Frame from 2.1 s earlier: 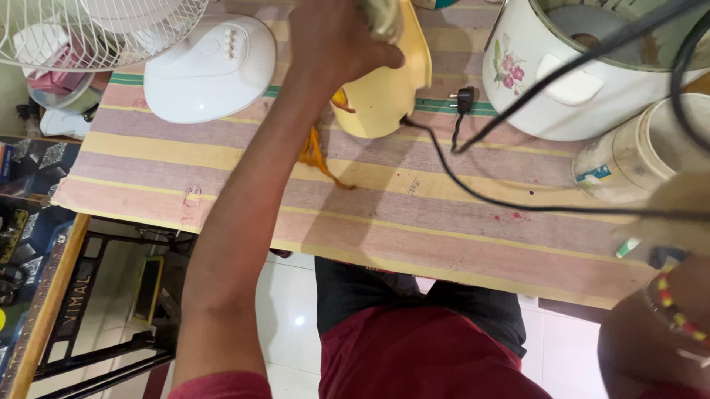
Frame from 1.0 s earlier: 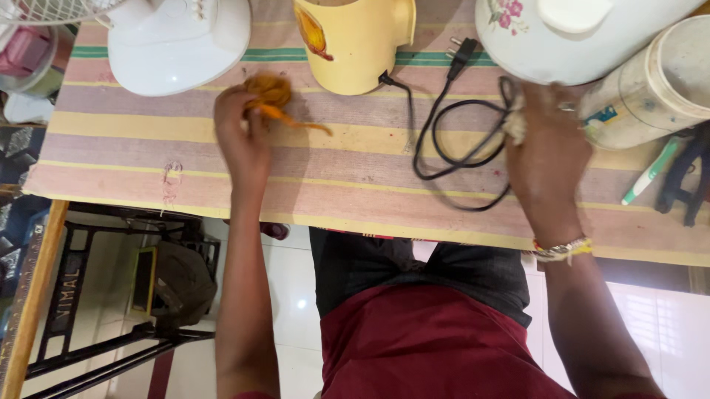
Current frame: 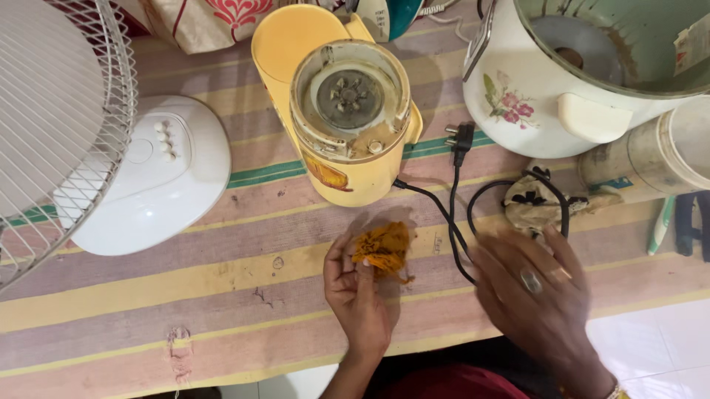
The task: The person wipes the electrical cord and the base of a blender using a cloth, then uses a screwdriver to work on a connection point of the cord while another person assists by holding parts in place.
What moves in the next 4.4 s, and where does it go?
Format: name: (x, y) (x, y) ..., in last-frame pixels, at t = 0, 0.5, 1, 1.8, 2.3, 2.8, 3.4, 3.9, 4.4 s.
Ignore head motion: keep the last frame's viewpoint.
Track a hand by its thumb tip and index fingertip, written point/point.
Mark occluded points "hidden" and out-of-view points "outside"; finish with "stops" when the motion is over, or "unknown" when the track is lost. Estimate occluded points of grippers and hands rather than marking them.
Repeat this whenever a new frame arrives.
black power cord with plug: (472, 216) (479, 253) (486, 244) (516, 253) (498, 237) (497, 249) (514, 248) (526, 243) (593, 274)
orange cloth: (383, 249) (407, 221) (465, 218) (535, 313) outside (454, 235) (609, 277) (619, 258) outside
left hand: (365, 259)/(355, 237) (382, 215)/(382, 203) (401, 193)/(410, 191) (477, 301)/(472, 269) (424, 206)/(409, 168) (431, 214)/(418, 173) (431, 198)/(431, 184) (424, 210)/(438, 201) (588, 265)/(583, 226)
right hand: (491, 274)/(491, 256) (455, 301)/(445, 269) (466, 296)/(457, 269) (502, 292)/(502, 269) (665, 181)/(660, 144) (429, 200)/(420, 192) (591, 263)/(561, 226) (607, 229)/(593, 201) (628, 211)/(623, 181)

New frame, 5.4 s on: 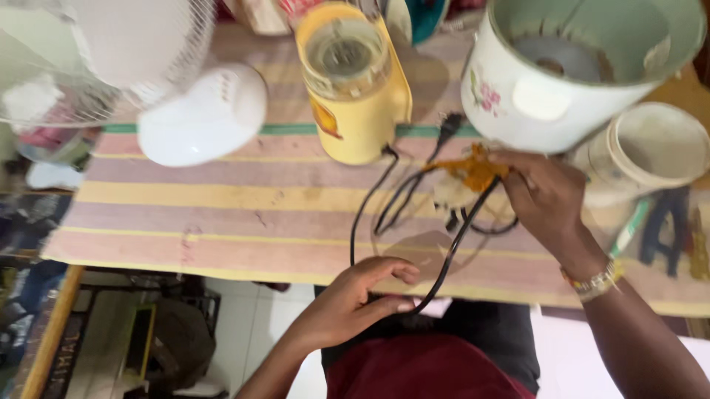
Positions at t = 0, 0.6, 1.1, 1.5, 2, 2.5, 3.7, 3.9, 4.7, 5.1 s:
black power cord with plug: (449, 233) (442, 228) (458, 225) (443, 220) (440, 219) (428, 224) (429, 227) (435, 221) (441, 214) (443, 218)
orange cloth: (475, 170) (567, 161) (481, 201) (473, 213) (466, 211) (422, 215) (441, 217) (422, 218) (475, 221) (464, 190)
left hand: (407, 303)/(417, 273) (390, 269)/(390, 266) (422, 263)/(427, 243) (420, 241)/(427, 223) (416, 225)/(413, 229) (411, 236)/(415, 229) (411, 238)/(418, 230) (409, 231)/(413, 226) (413, 223)/(413, 223) (409, 239)/(414, 231)
right hand: (501, 169)/(492, 157) (585, 164)/(576, 148) (500, 209)/(483, 190) (476, 216)/(463, 198) (477, 212)/(469, 202) (439, 228)/(430, 224) (445, 228)/(440, 219) (434, 237)/(425, 226) (472, 209)/(471, 198) (513, 203)/(507, 192)

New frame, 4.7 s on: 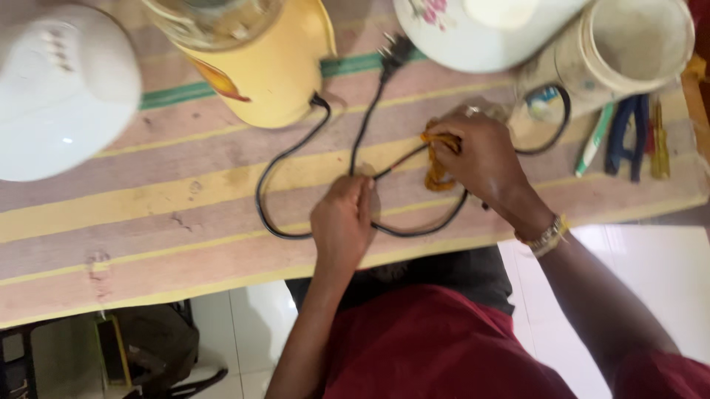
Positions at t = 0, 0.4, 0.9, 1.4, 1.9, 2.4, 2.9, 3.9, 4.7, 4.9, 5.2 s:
black power cord with plug: (399, 162) (402, 168) (391, 179) (388, 180) stops
orange cloth: (439, 158) (419, 121) stops
yellow screwdriver: (659, 144) (659, 144) (657, 137) (532, 163) (406, 189) (404, 191) (405, 186) (404, 193) (398, 188) stops
left hand: (368, 182)/(367, 181) (367, 203)/(371, 191) (367, 195)/(367, 197) (363, 198)/(361, 205) (362, 196)/(364, 206) (361, 196)/(362, 201) (362, 197)/(362, 204) (362, 198)/(362, 200) (370, 215)/(369, 185) (367, 209)/(368, 183) (362, 218)/(370, 189)
right hand: (435, 147)/(431, 133) (488, 138)/(479, 125) (672, 159)/(674, 146) unknown

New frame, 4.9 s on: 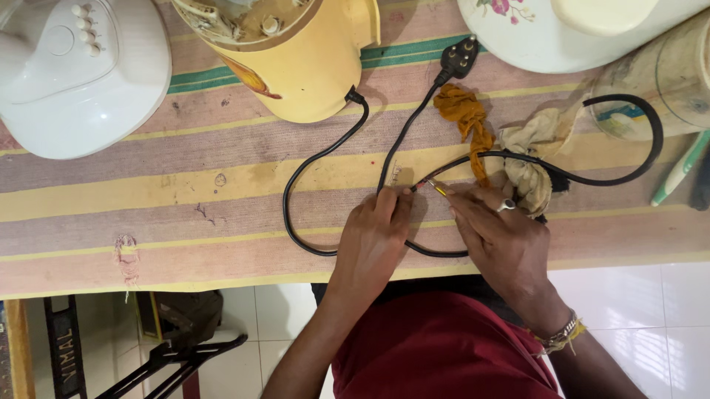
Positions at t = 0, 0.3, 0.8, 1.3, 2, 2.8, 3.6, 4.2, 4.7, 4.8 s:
yellow screwdriver: (440, 190) (441, 191) (435, 195) (432, 195) (448, 178) (461, 175) (460, 181) (461, 177) (467, 176) (450, 186)
left hand: (400, 215)/(404, 187) (393, 223)/(406, 193) (393, 218)/(406, 186) (390, 225)/(405, 187) (401, 214)/(404, 186) (392, 218)/(398, 206) (401, 193)/(401, 196) (400, 194)/(400, 197) (398, 201)/(402, 198) (399, 200)/(400, 200)
right hand: (456, 210)/(452, 193) (458, 209)/(453, 194) (450, 211)/(445, 199) (447, 202)/(447, 201) (451, 201)/(449, 196) (465, 201)/(460, 190) stops

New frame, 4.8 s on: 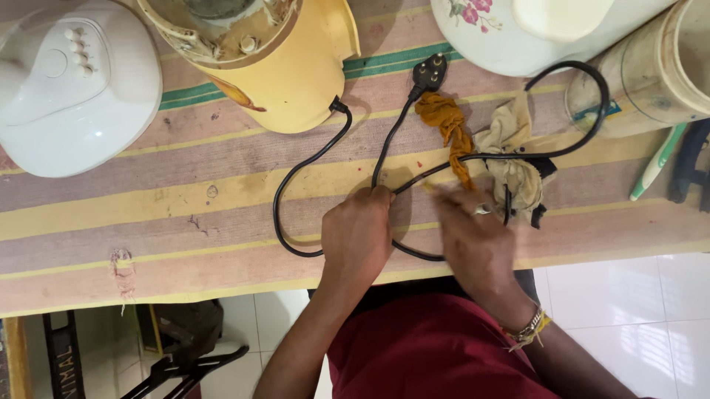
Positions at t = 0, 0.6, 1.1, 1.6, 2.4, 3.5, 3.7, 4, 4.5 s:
yellow screwdriver: (430, 188) (432, 190) (428, 190) (426, 189) (427, 189) (414, 194) (424, 193) (424, 194) (415, 197)
left hand: (383, 205)/(384, 204) (385, 205)/(384, 206) (382, 213)/(384, 211) (383, 213)/(383, 201) (386, 195)/(387, 200) (390, 189)/(384, 204) stops
right hand: (448, 203)/(443, 190) (445, 209)/(440, 197) (446, 208)/(439, 197) (447, 206)/(439, 196) (441, 210)/(434, 195) (435, 212)/(427, 198) (439, 210)/(432, 197) (436, 214)/(428, 201) (432, 216)/(422, 203)

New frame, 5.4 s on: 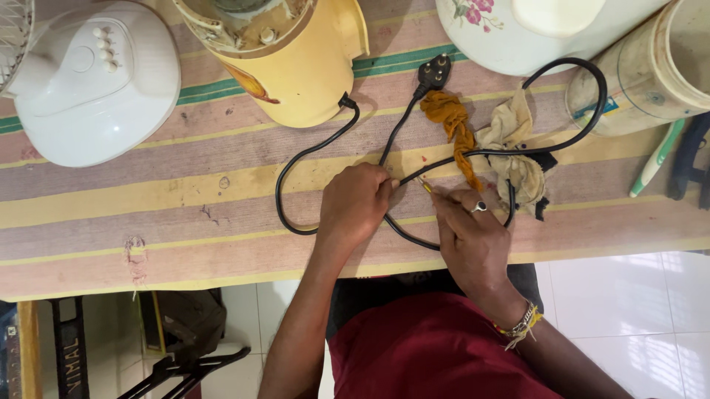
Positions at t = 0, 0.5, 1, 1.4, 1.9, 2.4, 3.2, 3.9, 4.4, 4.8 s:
black power cord with plug: (417, 173) (416, 182) (416, 186) (414, 189) (416, 187) (420, 179) (430, 189) stops
yellow screwdriver: (428, 188) (446, 187) (432, 189) (417, 207) (417, 203) (463, 207) (438, 194) (446, 182) (441, 189) (431, 197)
left hand: (395, 181)/(384, 198) (391, 204)/(388, 206) (394, 222)/(392, 200) (394, 224)/(393, 201) (393, 220)/(392, 203) (406, 194)/(423, 206) (396, 196)/(391, 204) (400, 209)/(399, 198) (409, 218)/(409, 200) (406, 213)/(405, 200)
right hand: (439, 206)/(433, 193) (458, 205)/(455, 190) (448, 208)/(441, 195) (439, 211)/(431, 203) (439, 215)/(428, 207) (451, 208)/(449, 186) (461, 214)/(446, 194) (461, 207)/(448, 194) (462, 205)/(452, 190) (452, 211)/(438, 198)

